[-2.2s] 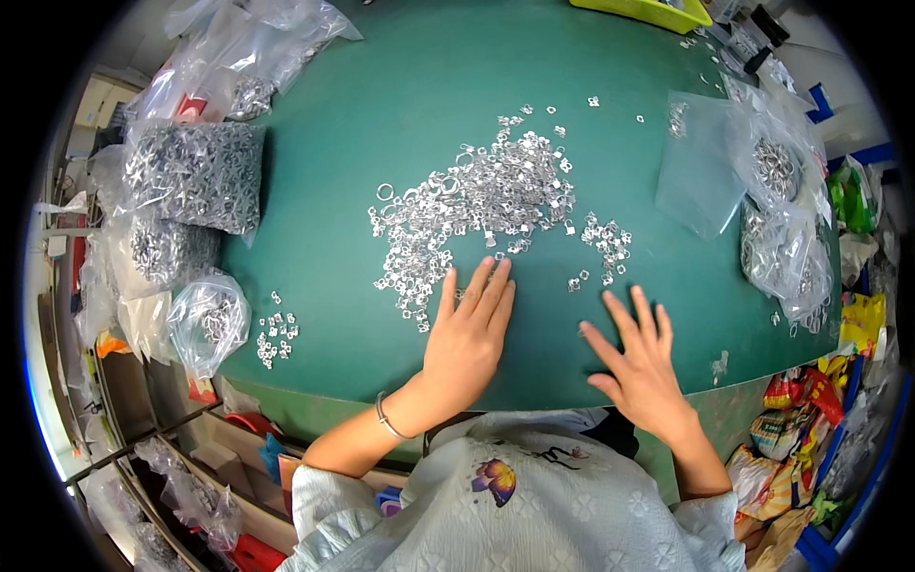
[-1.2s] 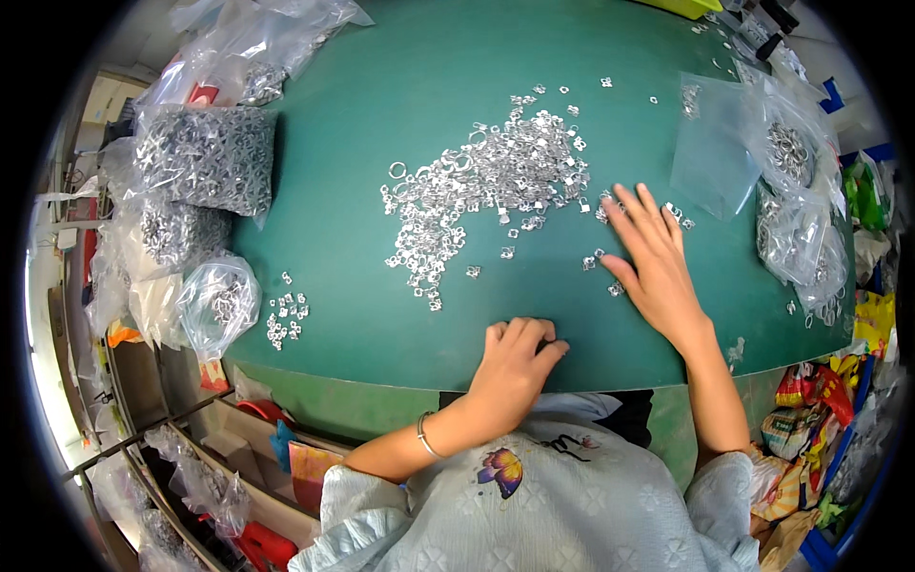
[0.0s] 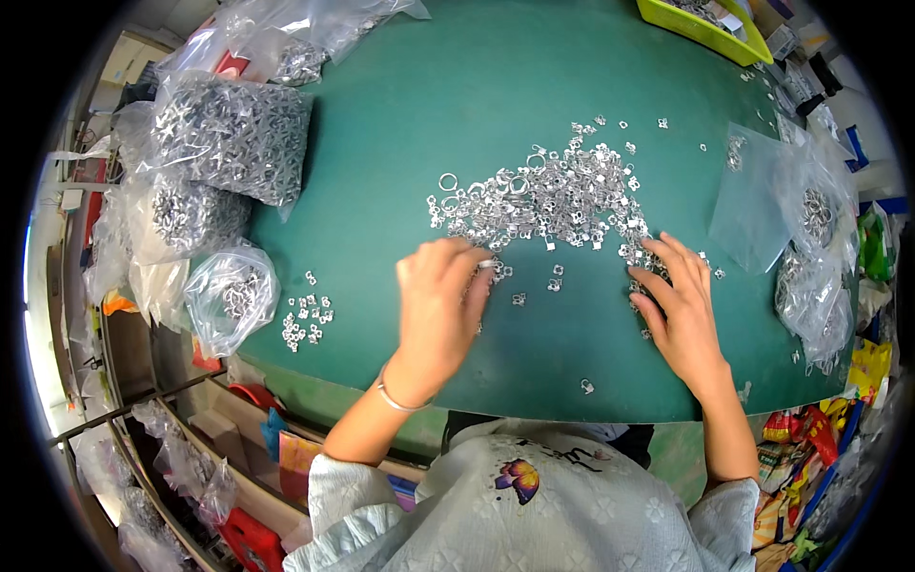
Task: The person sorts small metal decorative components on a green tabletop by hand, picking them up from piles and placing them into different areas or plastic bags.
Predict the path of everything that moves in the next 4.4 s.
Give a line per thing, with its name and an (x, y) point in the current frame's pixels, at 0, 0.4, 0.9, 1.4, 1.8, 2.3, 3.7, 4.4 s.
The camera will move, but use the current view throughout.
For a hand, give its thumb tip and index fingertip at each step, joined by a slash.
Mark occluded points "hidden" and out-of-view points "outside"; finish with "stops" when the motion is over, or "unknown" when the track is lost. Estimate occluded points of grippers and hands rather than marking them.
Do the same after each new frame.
left hand: (484, 273)/(486, 256) (339, 318)/(330, 304) (405, 316)/(396, 289) (472, 302)/(492, 262) (508, 256)/(524, 222) (505, 293)/(512, 268) (503, 321)/(517, 290) (516, 226)/(521, 193)
right hand: (636, 297)/(636, 273) (573, 280)/(562, 248) (611, 335)/(590, 295) (610, 323)/(602, 281) (570, 270)/(563, 242) (615, 296)/(616, 284) (649, 315)/(648, 283) (578, 228)/(582, 212)

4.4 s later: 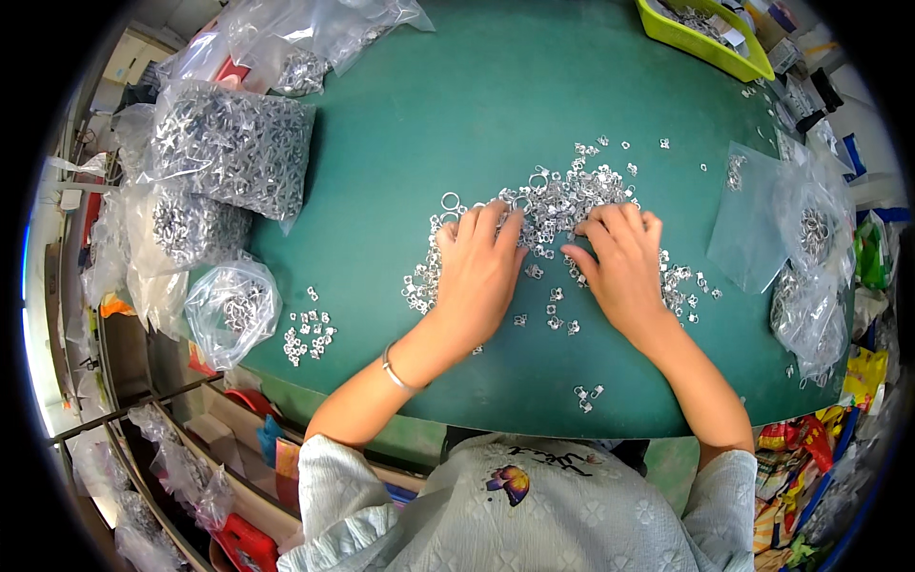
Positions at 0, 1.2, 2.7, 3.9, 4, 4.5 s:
pile of small silver metal components: (546, 214) (540, 220) (529, 226) (530, 219) stops
left hand: (516, 248)/(521, 215) (529, 296)/(541, 271) (587, 238)/(597, 216) (584, 224)/(592, 206) (587, 222)/(595, 203) (588, 218)/(588, 209)
right hand: (577, 249)/(582, 234) (597, 301)/(602, 291) (613, 234)/(619, 218) (610, 228)/(618, 221) (611, 227)/(618, 219) (618, 226)/(629, 214)

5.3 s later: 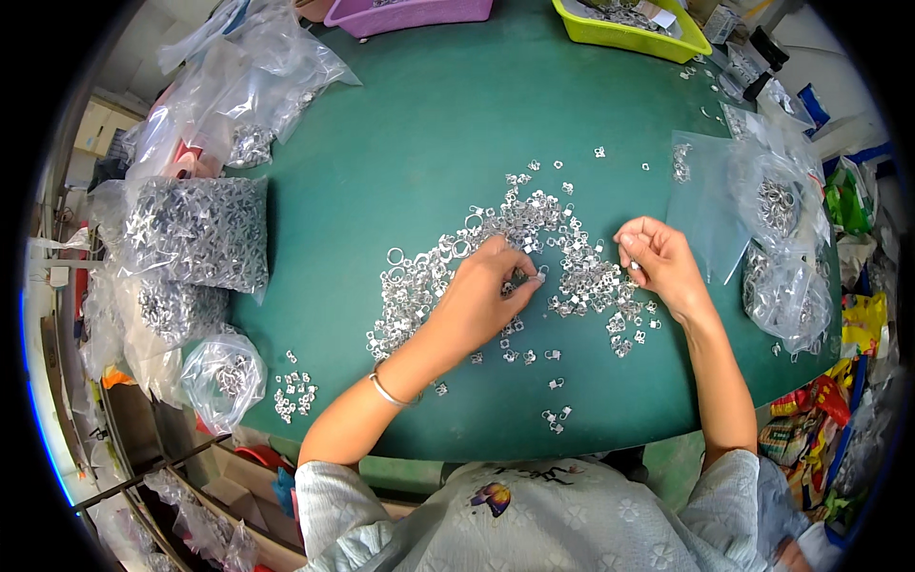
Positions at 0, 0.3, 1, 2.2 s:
left hand: (532, 286)/(525, 275) (516, 267)/(523, 262) (582, 275)/(583, 259) (584, 290)/(583, 275)
right hand: (618, 234)/(613, 243) (601, 248)/(607, 235) (618, 280)/(625, 278) (611, 285)/(616, 270)

